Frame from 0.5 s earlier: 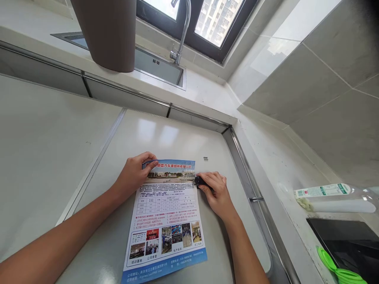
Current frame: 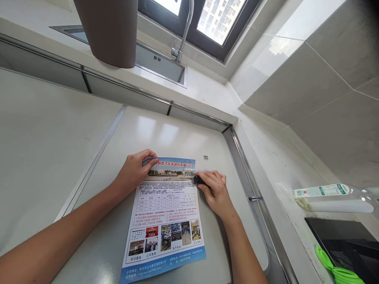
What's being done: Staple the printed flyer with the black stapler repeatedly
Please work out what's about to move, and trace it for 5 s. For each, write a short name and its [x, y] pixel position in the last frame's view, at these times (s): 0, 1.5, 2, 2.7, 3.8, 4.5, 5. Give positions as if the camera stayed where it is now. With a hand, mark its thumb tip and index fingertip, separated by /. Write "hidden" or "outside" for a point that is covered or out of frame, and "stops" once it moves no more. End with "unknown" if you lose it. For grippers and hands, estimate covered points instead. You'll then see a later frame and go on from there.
printed flyer: [166, 213] [166, 212] [168, 210] [165, 212] [206, 208] stops
black stapler: [200, 180] [202, 176] [205, 175] [205, 176] [211, 193] stops
left hand: [158, 159]/[157, 162] [159, 160]/[157, 163] [157, 161]/[157, 161] [155, 161]/[155, 162] [157, 160]/[154, 159] [86, 131]/[72, 145] [73, 128]/[66, 146]
right hand: [199, 182]/[194, 176] [204, 180]/[199, 173] [211, 181]/[204, 169] [209, 182]/[205, 171] [213, 202]/[210, 188] [226, 164]/[227, 174] [222, 163]/[220, 171]

